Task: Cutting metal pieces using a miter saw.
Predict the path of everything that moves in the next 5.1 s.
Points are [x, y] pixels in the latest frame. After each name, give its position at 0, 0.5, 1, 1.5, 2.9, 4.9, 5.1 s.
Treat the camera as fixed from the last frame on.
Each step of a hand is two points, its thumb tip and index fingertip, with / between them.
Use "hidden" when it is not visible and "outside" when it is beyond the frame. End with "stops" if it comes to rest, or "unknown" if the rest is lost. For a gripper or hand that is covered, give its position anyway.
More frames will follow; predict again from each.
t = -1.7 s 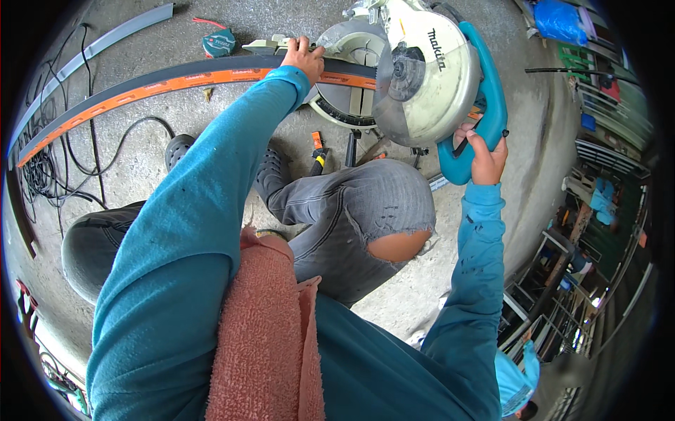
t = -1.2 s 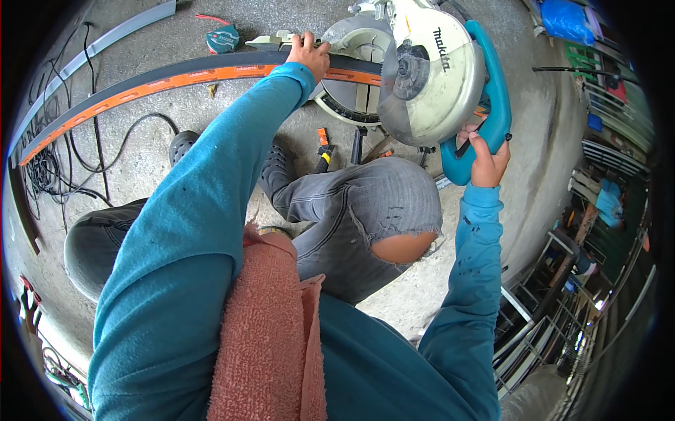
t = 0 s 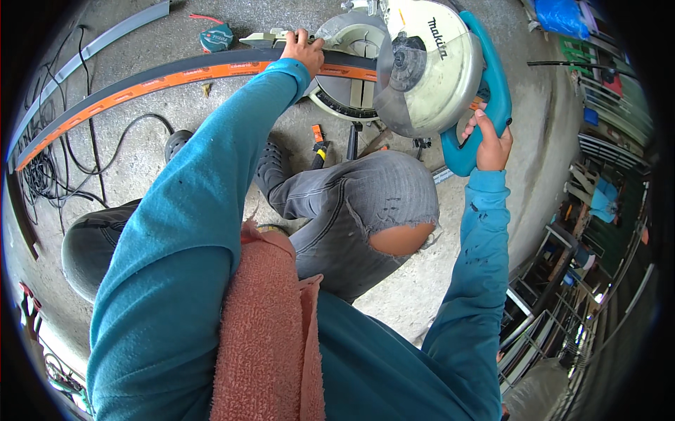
Makita miter saw with teal handle: [430, 68] [428, 70] [433, 71] [450, 71] [430, 74] [467, 44] [467, 44]
long dark metal profile with orange film: hidden hidden [180, 73] [198, 67] [219, 63] [117, 126] [124, 123]
short dark metal profile with orange film: hidden hidden hidden [475, 105] [475, 105] [442, 148] [469, 181]
right hand: [479, 110]/[479, 106] [475, 113]/[475, 107] [478, 110]/[478, 105] [456, 118]/[467, 114] [423, 128]/[435, 126] [424, 160]/[426, 162] [440, 198]/[451, 200]

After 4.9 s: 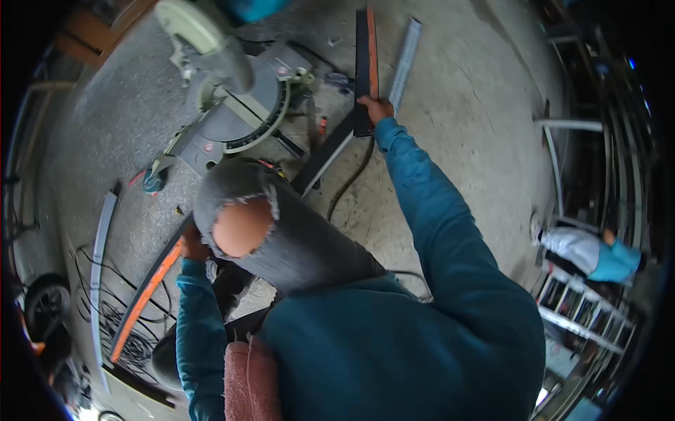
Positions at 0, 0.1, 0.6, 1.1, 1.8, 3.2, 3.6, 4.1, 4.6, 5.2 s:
long dark metal profile with orange film: [153, 279] [132, 343] stops
short dark metal profile with orange film: [366, 72] [398, 71] [54, 189] [66, 283] [104, 224] [164, 245] [124, 258] [105, 262] [122, 191] [116, 183]
dark grey metal channel: [325, 155] [325, 155] [325, 155] [337, 135] [347, 136] [154, 149] [84, 251] [45, 241] hidden hidden
left hand: [208, 227]/[205, 221] [172, 199]/[171, 188] unknown
right hand: [358, 97]/[366, 96] [382, 113]/[400, 102] [245, 189]/[240, 137] [304, 163]/[316, 165] [342, 148]/[350, 150] [235, 191]/[202, 199] [123, 277]/[98, 229] [96, 269]/[78, 230] unknown

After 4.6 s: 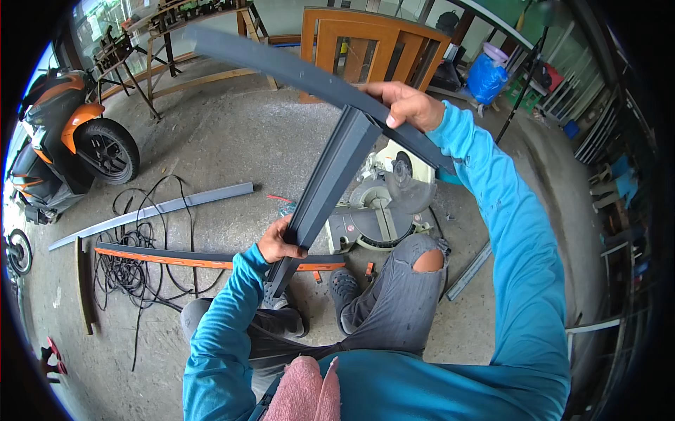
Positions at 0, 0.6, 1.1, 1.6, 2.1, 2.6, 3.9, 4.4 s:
short dark metal profile with orange film: [322, 195] [354, 192] [338, 188] [290, 223] [294, 217] [240, 225] [273, 202] [272, 207]
dark grey metal channel: [332, 89] [366, 80] [320, 122] [248, 165] [245, 166] [189, 169] [223, 154] [220, 160]
yellow and black utility knife: [373, 279] [373, 279] [373, 279] [371, 278] [370, 277] [369, 276] [213, 181] [211, 185]
left hand: [301, 258]/[312, 224] [318, 252]/[312, 229] [311, 235]/[303, 209] [267, 164]/[276, 176] [225, 171]/[240, 175] [185, 198]/[174, 173] [226, 150]/[195, 148] [227, 154]/[196, 155]
right hand: [391, 121]/[350, 104] [420, 161]/[392, 118] [376, 178]/[356, 133] [271, 197]/[283, 164] [214, 210]/[231, 181] [396, 252]/[389, 250] [233, 185]/[239, 181] [231, 190]/[232, 185]

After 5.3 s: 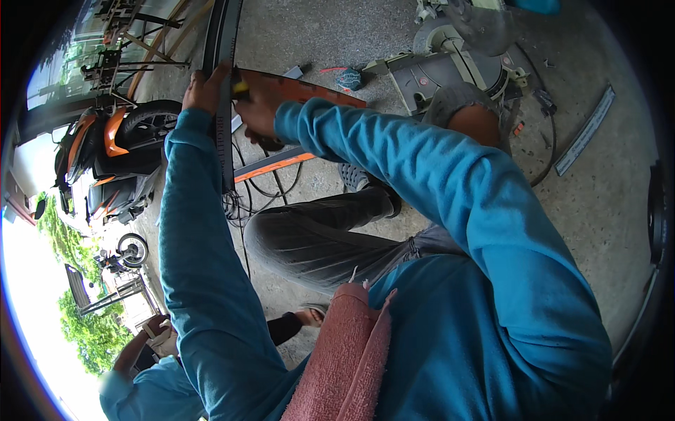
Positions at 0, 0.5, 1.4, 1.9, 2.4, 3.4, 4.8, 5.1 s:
Makita miter saw with teal handle: [480, 19] [480, 19] [480, 19] [480, 19] [480, 19] [480, 19] outside [469, 13]
short dark metal profile with orange film: [295, 92] [267, 89] [323, 74] [337, 45] [384, 98] [388, 84] stops
dark grey metal channel: [223, 74] [238, 72] [274, 111] [298, 116] [328, 125] stops
yellow and black utility knife: [244, 95] [292, 81] [348, 60] [369, 55] hidden hidden hidden hidden
left hand: [225, 63]/[202, 78] [246, 63]/[222, 72] [294, 127]/[276, 127] [365, 113]/[338, 85] [354, 133]/[343, 111] [405, 83]/[420, 61] [413, 81]/[421, 62] [412, 81]/[421, 61]
right hand: [236, 114]/[244, 105] [273, 91]/[277, 71] [319, 49]/[325, 52] [338, 29]/[340, 34] [506, 163]/[512, 155] [457, 96]/[452, 67] outside [550, 10]/[530, 18]

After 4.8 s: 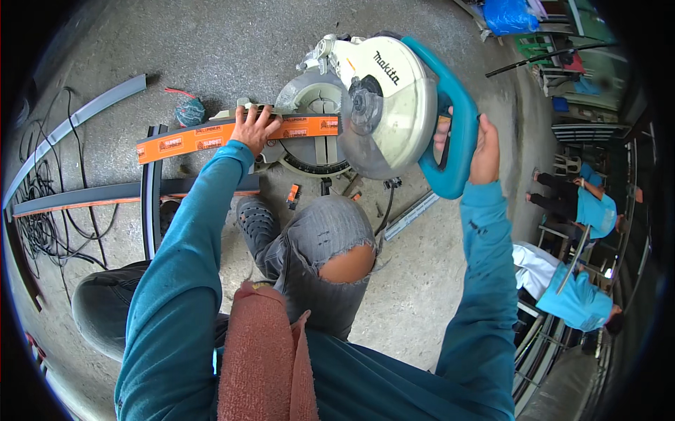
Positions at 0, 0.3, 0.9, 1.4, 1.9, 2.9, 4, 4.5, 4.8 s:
Makita miter saw with teal handle: [390, 103] [381, 113] [375, 121] [389, 111] [386, 109] [380, 121] [378, 123] stops
right hand: [486, 115]/[451, 109] [469, 140]/[437, 130] [453, 156]/[425, 148] [465, 136]/[435, 131] [440, 133]/[435, 135] [428, 149]/[424, 148] [426, 150]/[421, 151] [424, 152]/[420, 156] [423, 155]/[419, 159]

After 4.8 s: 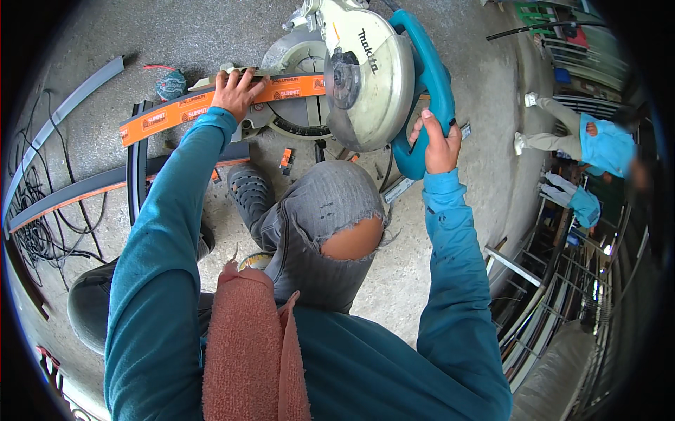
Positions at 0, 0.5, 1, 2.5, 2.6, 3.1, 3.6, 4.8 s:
Makita miter saw with teal handle: [372, 79] [373, 81] [373, 80] [372, 80] [371, 81] [371, 81] [371, 81] [393, 76]

